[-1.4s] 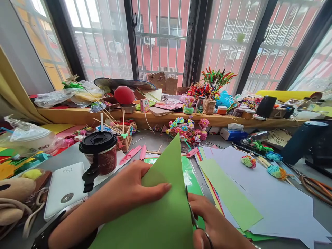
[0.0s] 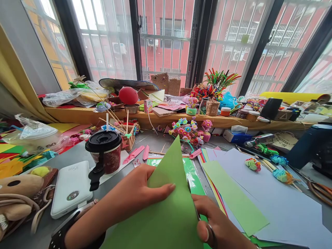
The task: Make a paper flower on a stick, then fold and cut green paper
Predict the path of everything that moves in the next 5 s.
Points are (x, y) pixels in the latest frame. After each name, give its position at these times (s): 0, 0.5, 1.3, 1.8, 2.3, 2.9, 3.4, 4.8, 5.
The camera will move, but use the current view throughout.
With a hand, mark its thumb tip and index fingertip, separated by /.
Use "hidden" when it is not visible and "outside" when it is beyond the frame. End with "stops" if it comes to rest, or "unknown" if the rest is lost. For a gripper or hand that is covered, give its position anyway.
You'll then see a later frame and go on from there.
light green folded paper triangle: (165, 211) (166, 213) (168, 214) (167, 215) (168, 217) (169, 218) stops
small metal scissors: (199, 216) (200, 218) (200, 215) (200, 210) (201, 209) (200, 208) stops
left hand: (178, 190)/(169, 197) (178, 192)/(170, 198) (179, 197)/(173, 203) (181, 196)/(174, 203) (181, 197)/(173, 205) (180, 200)/(173, 205) (182, 202)/(175, 208) (180, 208)/(176, 209) (182, 205)/(178, 208)
right hand: (201, 233)/(172, 223) (204, 227)/(172, 222) (204, 227)/(172, 218) (207, 228)/(174, 226) (215, 230)/(177, 228) (213, 231)/(174, 223) (215, 229)/(177, 227) (220, 241)/(183, 227) (215, 242)/(184, 233)

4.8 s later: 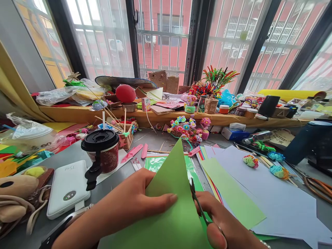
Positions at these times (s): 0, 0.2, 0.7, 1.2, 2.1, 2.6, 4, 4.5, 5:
light green folded paper triangle: (167, 218) (168, 218) (168, 218) (169, 220) (156, 202) (172, 173) (133, 183) (155, 184) (128, 180)
small metal scissors: (198, 204) (198, 204) (198, 205) (199, 205) (206, 188) (209, 183) (196, 196) (190, 212) (188, 220)
left hand: (178, 205)/(174, 207) (180, 203)/(176, 206) (178, 199)/(174, 207) (180, 201)/(175, 210) (167, 173)/(163, 179) (165, 187)/(163, 182) (168, 194)/(166, 190) (161, 205)/(159, 195) (163, 193)/(158, 190)
right hand: (219, 238)/(181, 224) (213, 239)/(182, 230) (211, 230)/(187, 238) (218, 227)/(179, 231) (189, 206)/(194, 210) (194, 182)/(199, 192) (199, 214)/(184, 226) (191, 245)/(177, 244) outside

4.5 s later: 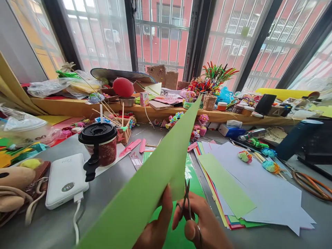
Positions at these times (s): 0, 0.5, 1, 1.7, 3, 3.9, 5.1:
light green folded paper triangle: (153, 176) (127, 172) (127, 174) (124, 174) (130, 173) (130, 176) (126, 178)
small metal scissors: (187, 201) (185, 208) (183, 208) (183, 206) (186, 204) (184, 205) (182, 202)
left hand: (159, 195)/(157, 186) (162, 184)/(157, 181) (161, 183)/(158, 180) (162, 181)/(158, 178) (173, 188)/(164, 183) (175, 189)/(166, 185) (173, 188)/(163, 182)
right hand: (188, 229)/(174, 230) (191, 243)/outside (196, 244)/outside (190, 239)/(186, 245) (194, 239)/(183, 248) (188, 240)/(184, 237) (182, 232)/(179, 244)

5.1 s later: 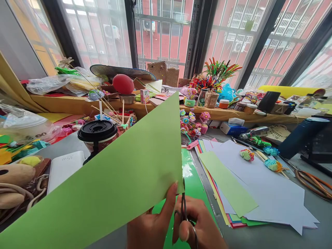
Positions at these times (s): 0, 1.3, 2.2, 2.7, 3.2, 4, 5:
light green folded paper triangle: (126, 176) (128, 180) (131, 182) (130, 183) (132, 184) (133, 184) (136, 185)
small metal scissors: (184, 201) (187, 201) (188, 202) (189, 202) (190, 201) (192, 200) (194, 198)
left hand: (174, 187)/(164, 180) (179, 189)/(168, 186) (178, 188)/(170, 187) (179, 190)/(168, 188) (180, 191)/(170, 188) (180, 192)/(169, 188) (181, 195)/(168, 191)
right hand: (184, 232)/(180, 243) (187, 230)/(179, 242) (191, 232)/(181, 240) (191, 230)/(184, 238) (191, 227)/(184, 235) (191, 221)/(187, 232) (199, 229)/(190, 232)

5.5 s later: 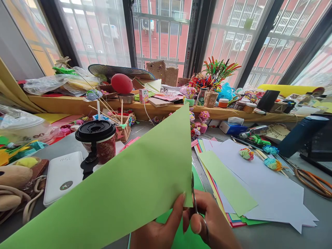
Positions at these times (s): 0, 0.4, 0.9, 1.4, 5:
light green folded paper triangle: (135, 187) (135, 187) (137, 190) (137, 191) (139, 174)
small metal scissors: (193, 199) (193, 199) (194, 199) (195, 199) (204, 186)
left hand: (181, 198)/(168, 193) (181, 197)/(169, 191) (182, 196)/(172, 196) (184, 198)/(172, 197) (162, 194)/(158, 214)
right hand: (198, 228)/(193, 230) (196, 225)/(189, 233) (196, 226)/(188, 232) (200, 228)/(188, 232) (199, 203)/(199, 215)

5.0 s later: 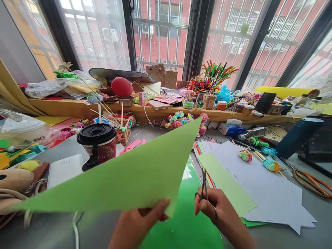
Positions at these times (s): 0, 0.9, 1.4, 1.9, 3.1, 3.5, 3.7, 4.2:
light green folded paper triangle: (140, 176) (116, 153) (110, 155) (139, 172) (140, 209) (142, 202) (152, 201) (155, 201)
small metal scissors: (204, 187) (177, 198) (174, 188) (204, 180) (214, 164) (216, 165) (214, 168) (205, 170)
left hand: (163, 196)/(159, 215) (109, 184)/(103, 185) (104, 186)/(98, 190) (122, 191)/(119, 192) (118, 196)/(117, 205) (122, 190)/(114, 207) (131, 192)/(123, 211) (137, 193)/(132, 207)
right hand: (199, 204)/(199, 217) (176, 229)/(172, 218) (179, 190)/(168, 201) (192, 179)/(203, 191) (211, 172)/(219, 174) (213, 172)/(217, 172) (213, 173)/(216, 173) (203, 176)/(205, 174)

